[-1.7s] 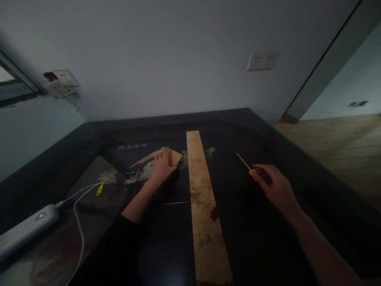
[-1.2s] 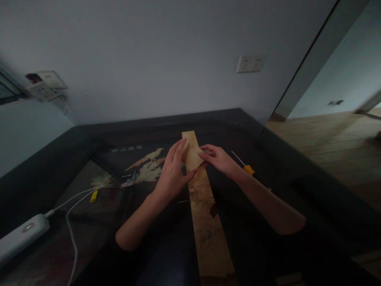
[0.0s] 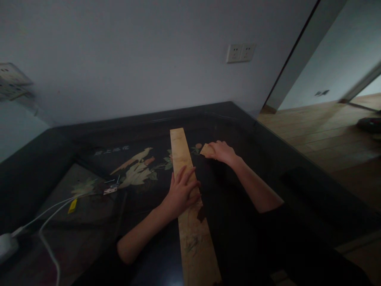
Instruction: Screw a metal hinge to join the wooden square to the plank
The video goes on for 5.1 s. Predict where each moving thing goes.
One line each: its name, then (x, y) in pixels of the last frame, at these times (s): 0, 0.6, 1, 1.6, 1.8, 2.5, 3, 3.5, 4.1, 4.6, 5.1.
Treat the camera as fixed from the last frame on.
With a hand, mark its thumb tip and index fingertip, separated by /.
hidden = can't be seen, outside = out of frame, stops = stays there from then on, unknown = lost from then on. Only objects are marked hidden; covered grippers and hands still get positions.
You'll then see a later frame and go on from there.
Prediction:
metal hinge: (111, 190) (111, 190) (111, 190) (111, 190) (111, 190) (111, 190) (111, 190) (111, 190) (112, 190) (115, 190) (127, 182)
bunch of silver screws: (113, 182) (113, 182) (113, 184) (112, 186) (112, 187) (123, 177) (142, 174) (151, 175) stops
left hand: (198, 194)/(200, 187) (194, 196)/(200, 182) (114, 184)/(117, 179) (109, 193)/(107, 192) (111, 193)/(108, 193) (121, 179)/(122, 173) (143, 176)/(145, 172) (151, 174)/(153, 171) (116, 194)/(112, 186) (116, 193)/(116, 191) (130, 183)/(128, 182)
right hand: (206, 156)/(209, 146) (209, 156)/(207, 147) (209, 156)/(207, 147) (211, 156)/(208, 148) (211, 156)/(208, 148) (211, 156)/(208, 147) (211, 156)/(207, 148) (211, 156)/(207, 148) (211, 157)/(207, 148) (211, 157)/(207, 148) (213, 159)/(206, 150)

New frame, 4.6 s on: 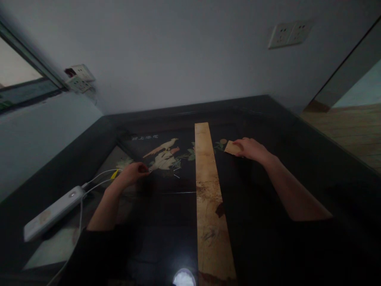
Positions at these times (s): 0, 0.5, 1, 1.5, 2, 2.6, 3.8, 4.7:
metal hinge: (148, 170) (157, 165) (212, 172) (219, 177) (220, 177) (221, 177) (221, 183) (220, 177)
left hand: (147, 173)/(147, 172) (159, 166)/(157, 166) (213, 172)/(211, 170) (218, 180)/(219, 174) (218, 180)/(220, 175) (220, 181)/(222, 175) (224, 184)/(222, 186) (218, 182)/(214, 180)
right hand: (237, 154)/(233, 144) (238, 157)/(232, 146) (220, 173)/(215, 169) (219, 181)/(214, 179) (220, 181)/(215, 180) (221, 180)/(218, 179) (221, 178)/(224, 184) (220, 179)/(222, 183)

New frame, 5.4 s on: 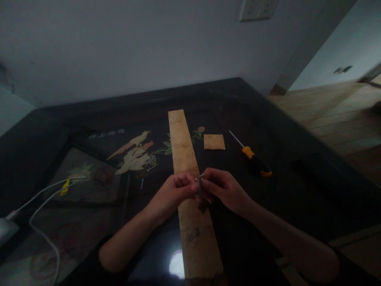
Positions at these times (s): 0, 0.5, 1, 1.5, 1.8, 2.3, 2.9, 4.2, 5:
left hand: (201, 186)/(194, 190) (201, 190)/(198, 194) (200, 190)/(197, 194) (201, 186)/(198, 191) (200, 179)/(198, 183) (200, 179)/(200, 181) (201, 182)/(197, 181) (192, 188)/(197, 174) (196, 182)/(196, 173)
right hand: (199, 181)/(202, 190) (199, 184)/(202, 197) (199, 184)/(202, 197) (199, 181)/(201, 194) (200, 174)/(206, 187) (201, 176)/(208, 186) (199, 178)/(205, 187) (197, 186)/(200, 190) (195, 177)/(199, 181)

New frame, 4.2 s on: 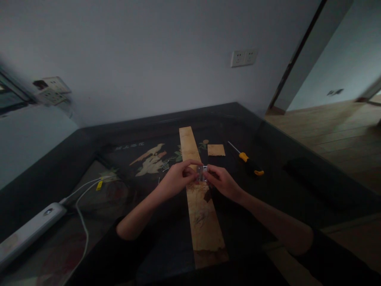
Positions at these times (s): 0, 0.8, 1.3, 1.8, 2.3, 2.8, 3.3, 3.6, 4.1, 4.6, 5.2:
metal hinge: (202, 173) (201, 176) (204, 151) (201, 154) stops
left hand: (198, 175)/(202, 167) (202, 175)/(202, 170) (197, 156)/(198, 147) (196, 160)/(199, 153) (197, 162)/(199, 154) (196, 162)/(200, 154) (196, 162)/(200, 155) (196, 162)/(200, 154) (196, 162)/(200, 154) (196, 162)/(199, 155) (194, 162)/(197, 156)
right hand: (202, 173)/(204, 179) (201, 170)/(204, 175) (202, 148)/(203, 151) (196, 152)/(202, 154) (197, 152)/(201, 155) (198, 151)/(201, 155) (197, 152)/(200, 155) (198, 152)/(201, 155) (198, 152)/(200, 154) (198, 151)/(199, 152) (172, 159)/(169, 160)

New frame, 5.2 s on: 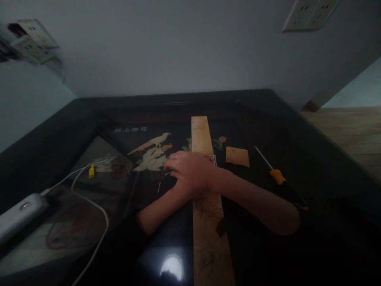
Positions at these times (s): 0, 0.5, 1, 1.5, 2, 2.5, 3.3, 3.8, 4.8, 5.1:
yellow and black screwdriver: (278, 177) (278, 177) (278, 177) (278, 177) (278, 177) (278, 177) (278, 176) (305, 137) (249, 127) (249, 127)
single silver screw: (159, 188) (163, 174) (167, 159) (212, 148) (211, 154) stops

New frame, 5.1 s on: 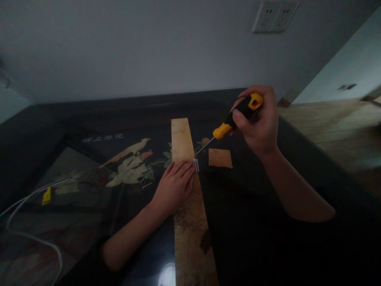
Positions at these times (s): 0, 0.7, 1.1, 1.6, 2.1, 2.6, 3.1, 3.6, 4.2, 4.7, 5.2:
yellow and black screwdriver: (224, 129) (223, 129) (220, 131) (197, 130) (193, 134) (196, 135) (197, 137) (196, 136) (197, 135) (196, 136) (193, 136)
left hand: (192, 178)/(198, 166) (192, 178)/(197, 166) (192, 178)/(197, 166) (192, 178)/(197, 166) (192, 178)/(197, 166) (192, 178)/(197, 166) (193, 177)/(198, 166) (205, 185)/(197, 163) (206, 187)/(199, 163) (202, 189)/(198, 164) (200, 189)/(197, 163)
right hand: (229, 112)/(237, 94) (227, 113)/(234, 94) (224, 120)/(229, 97) (189, 128)/(187, 106) (181, 121)/(181, 105) (182, 123)/(183, 108) (173, 117)/(187, 110) (192, 124)/(178, 115) (195, 124)/(179, 115) (193, 124)/(178, 113) (180, 121)/(177, 107)

